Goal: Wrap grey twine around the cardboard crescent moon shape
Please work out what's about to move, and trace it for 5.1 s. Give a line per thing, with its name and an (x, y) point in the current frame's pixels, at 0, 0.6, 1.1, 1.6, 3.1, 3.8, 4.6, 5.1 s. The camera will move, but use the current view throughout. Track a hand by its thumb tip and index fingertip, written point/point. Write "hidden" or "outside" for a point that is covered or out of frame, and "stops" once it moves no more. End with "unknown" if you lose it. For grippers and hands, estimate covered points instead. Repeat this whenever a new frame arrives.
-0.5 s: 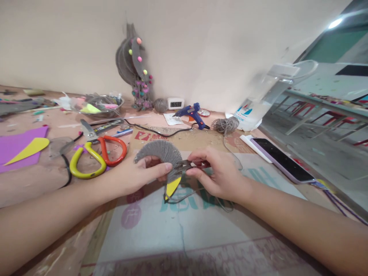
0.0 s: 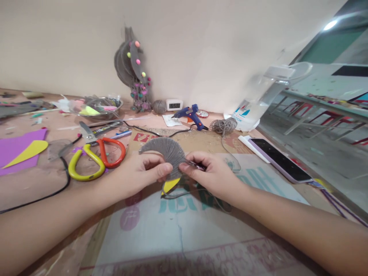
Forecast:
twine-wrapped cardboard crescent moon: (171, 152) (173, 151) (158, 164) (159, 154) (171, 154) (169, 153) (165, 149) (164, 149)
grey twine strand: (194, 164) (195, 164) (192, 180) (196, 168) (188, 170) (189, 166) (187, 164) (184, 165)
left hand: (172, 166)/(162, 181) (172, 170)/(165, 177) (175, 173)/(178, 170) (173, 163)/(171, 167) (173, 173)/(176, 176) (173, 170)/(171, 176) (170, 162)/(169, 167) (170, 163)/(170, 168)
right hand: (180, 166)/(185, 175) (180, 163)/(189, 173) (183, 178)/(176, 175) (191, 169)/(183, 158) (179, 174)/(179, 179) (178, 169)/(182, 177) (190, 166)/(185, 161) (188, 166)/(185, 163)

